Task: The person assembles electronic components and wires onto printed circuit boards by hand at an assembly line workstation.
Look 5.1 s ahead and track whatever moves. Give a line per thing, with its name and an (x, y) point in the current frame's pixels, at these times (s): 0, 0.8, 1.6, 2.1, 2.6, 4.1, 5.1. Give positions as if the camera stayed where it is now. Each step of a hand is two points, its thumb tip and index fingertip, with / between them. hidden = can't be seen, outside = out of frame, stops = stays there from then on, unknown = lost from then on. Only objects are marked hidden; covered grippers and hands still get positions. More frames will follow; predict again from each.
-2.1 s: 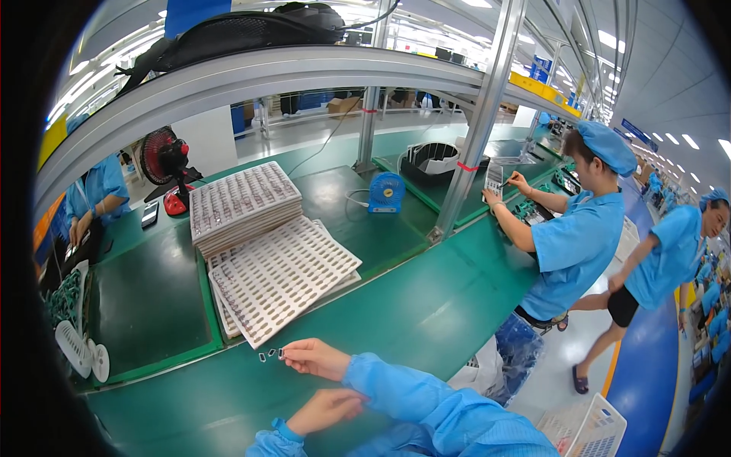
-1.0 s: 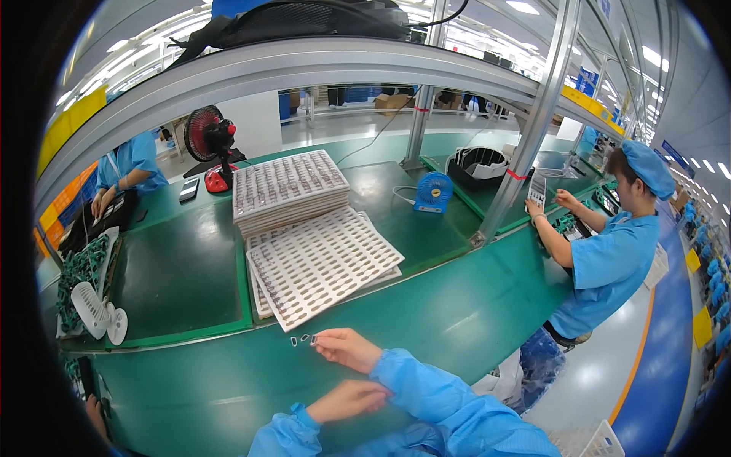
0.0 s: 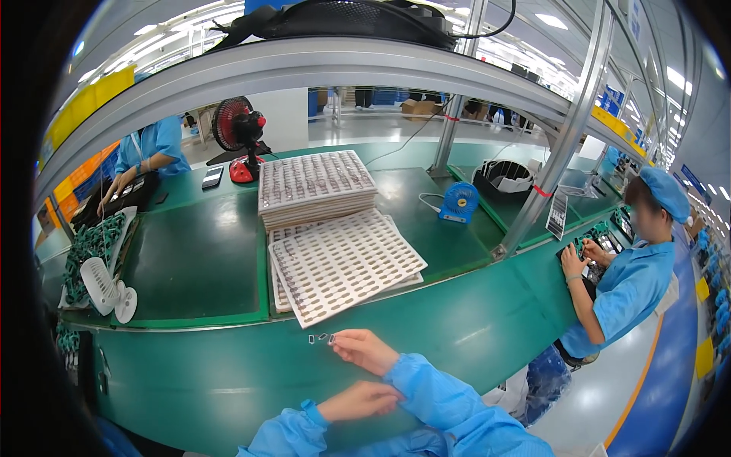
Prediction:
black mat with three circuit boards: hidden (114, 389) (114, 389) (194, 397) (232, 395) (352, 399) (352, 399)
white plastic component tray: (346, 264) (346, 264) (346, 264) (346, 264) (346, 264) (370, 264) (354, 261)
bunch of tiny wired rectangular components: (322, 338) (322, 337) (330, 335) (329, 331) (323, 344) (429, 387) (401, 387)
left hand: (391, 402)/(403, 399) (393, 400)/(404, 398) (394, 431)/(399, 423) (136, 379)/(129, 375) (167, 408)/(161, 398) (337, 303)/(346, 306) (380, 393)/(383, 378)
right hand: (338, 340)/(328, 341) (338, 340)/(330, 341) (348, 338)/(339, 338) (345, 335)/(339, 337) (339, 343)/(331, 345) (436, 387)/(429, 385) (417, 388)/(406, 388)

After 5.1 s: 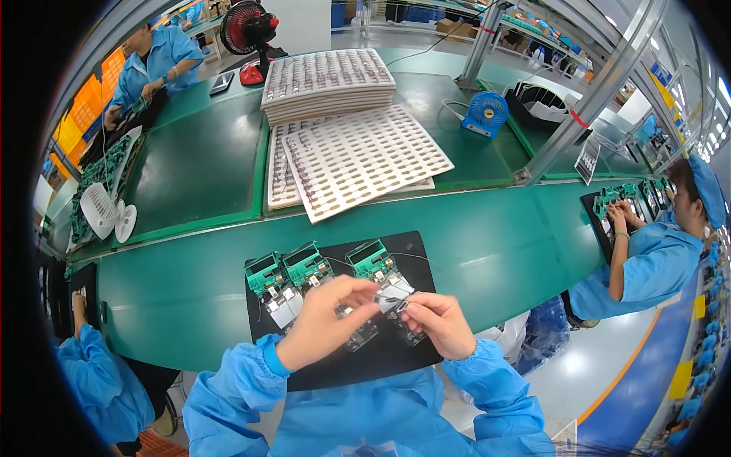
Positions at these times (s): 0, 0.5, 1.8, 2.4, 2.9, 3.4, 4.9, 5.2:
bunch of tiny wired rectangular components: (394, 303) (377, 293) (370, 299) (303, 283) (309, 277) (301, 286) hidden hidden
left hand: (370, 306)/(375, 289) (357, 288)/(361, 278) (354, 318)/(355, 290) (293, 282)/(292, 276) (298, 286)/(301, 273) (302, 313)/(296, 285) (260, 303)/(261, 282) (262, 306)/(263, 285)
right hand: (412, 306)/(400, 305) (387, 301)/(384, 295) (378, 303)/(372, 298) (315, 293)/(312, 288) (321, 288)/(322, 284) (315, 290)/(308, 285) (370, 281)/(370, 277) (369, 269)/(372, 271)

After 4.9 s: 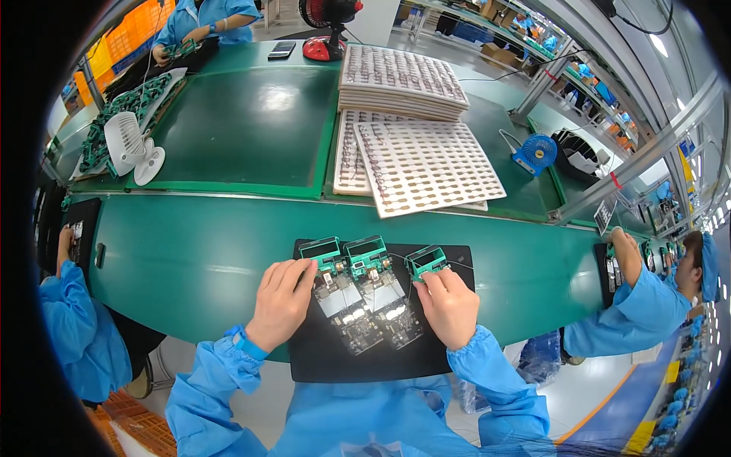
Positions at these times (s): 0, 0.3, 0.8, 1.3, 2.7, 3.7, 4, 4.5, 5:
black mat with three circuit boards: (383, 312) (383, 312) (383, 312) (383, 312) (401, 306) (559, 281) stops
left hand: (302, 286)/(312, 265) (304, 290)/(314, 268) (293, 281)/(307, 265) (295, 276)/(303, 267) (270, 295)/(274, 280) (498, 317)/(503, 304) (422, 302)/(429, 299) (426, 307)/(433, 301) (433, 306)/(437, 302)
right hand: (424, 284)/(427, 281) (425, 273)/(429, 275) (401, 266)/(407, 268) (359, 274)/(361, 274) (514, 360)/(516, 358) (535, 328)/(534, 321) (481, 279)/(481, 271) (379, 140)/(385, 140) (382, 141)/(386, 137)

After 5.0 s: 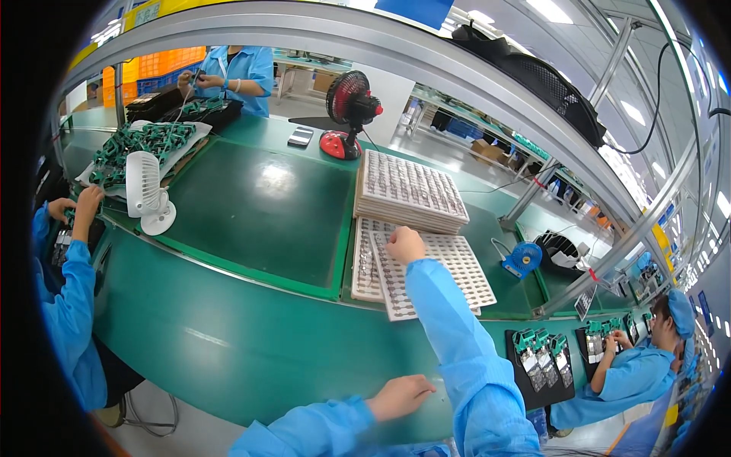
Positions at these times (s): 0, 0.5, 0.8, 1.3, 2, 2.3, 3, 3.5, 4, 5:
bunch of tiny wired rectangular components: hidden (408, 241) (407, 251) (380, 328) (365, 333) (363, 338) stops
left hand: (430, 394)/(433, 391) (429, 393)/(433, 390) (422, 393)/(428, 389) (400, 388)/(403, 386) (403, 391)/(403, 390) stops
right hand: (388, 246)/(392, 243) (399, 240)/(401, 239) (411, 247)/(404, 245) (389, 341)/(381, 336) (377, 341)/(370, 340) (376, 346)/(370, 344) stops

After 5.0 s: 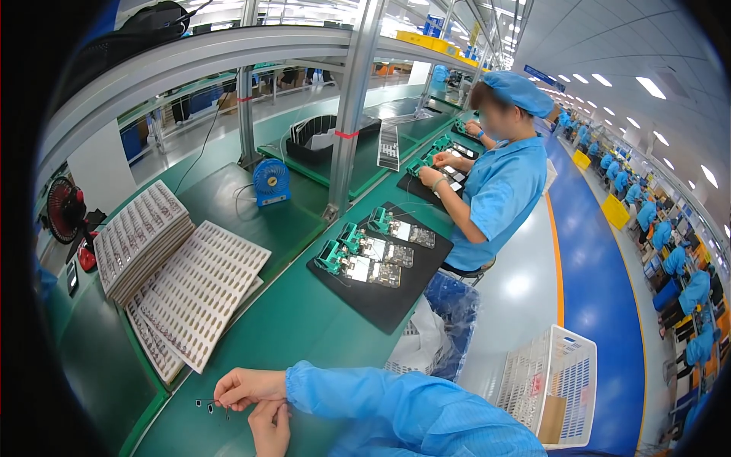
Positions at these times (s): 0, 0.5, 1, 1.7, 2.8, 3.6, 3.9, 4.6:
bunch of tiny wired rectangular components: (208, 406) (207, 406) (206, 406) (206, 407) (207, 407) (208, 408) (205, 410) (225, 386)
left hand: (284, 408)/(284, 404) (284, 408)/(284, 404) (283, 409)/(284, 404) (284, 409)/(285, 404) (284, 409)/(284, 403) (283, 408)/(286, 405) (284, 409)/(285, 404) outside
right hand: (221, 402)/(220, 405) (220, 401)/(219, 404) (219, 402)/(219, 404) (219, 402)/(220, 405) (220, 403)/(220, 405) (221, 404)/(220, 406) (218, 404)/(217, 406) (238, 384)/(235, 385)

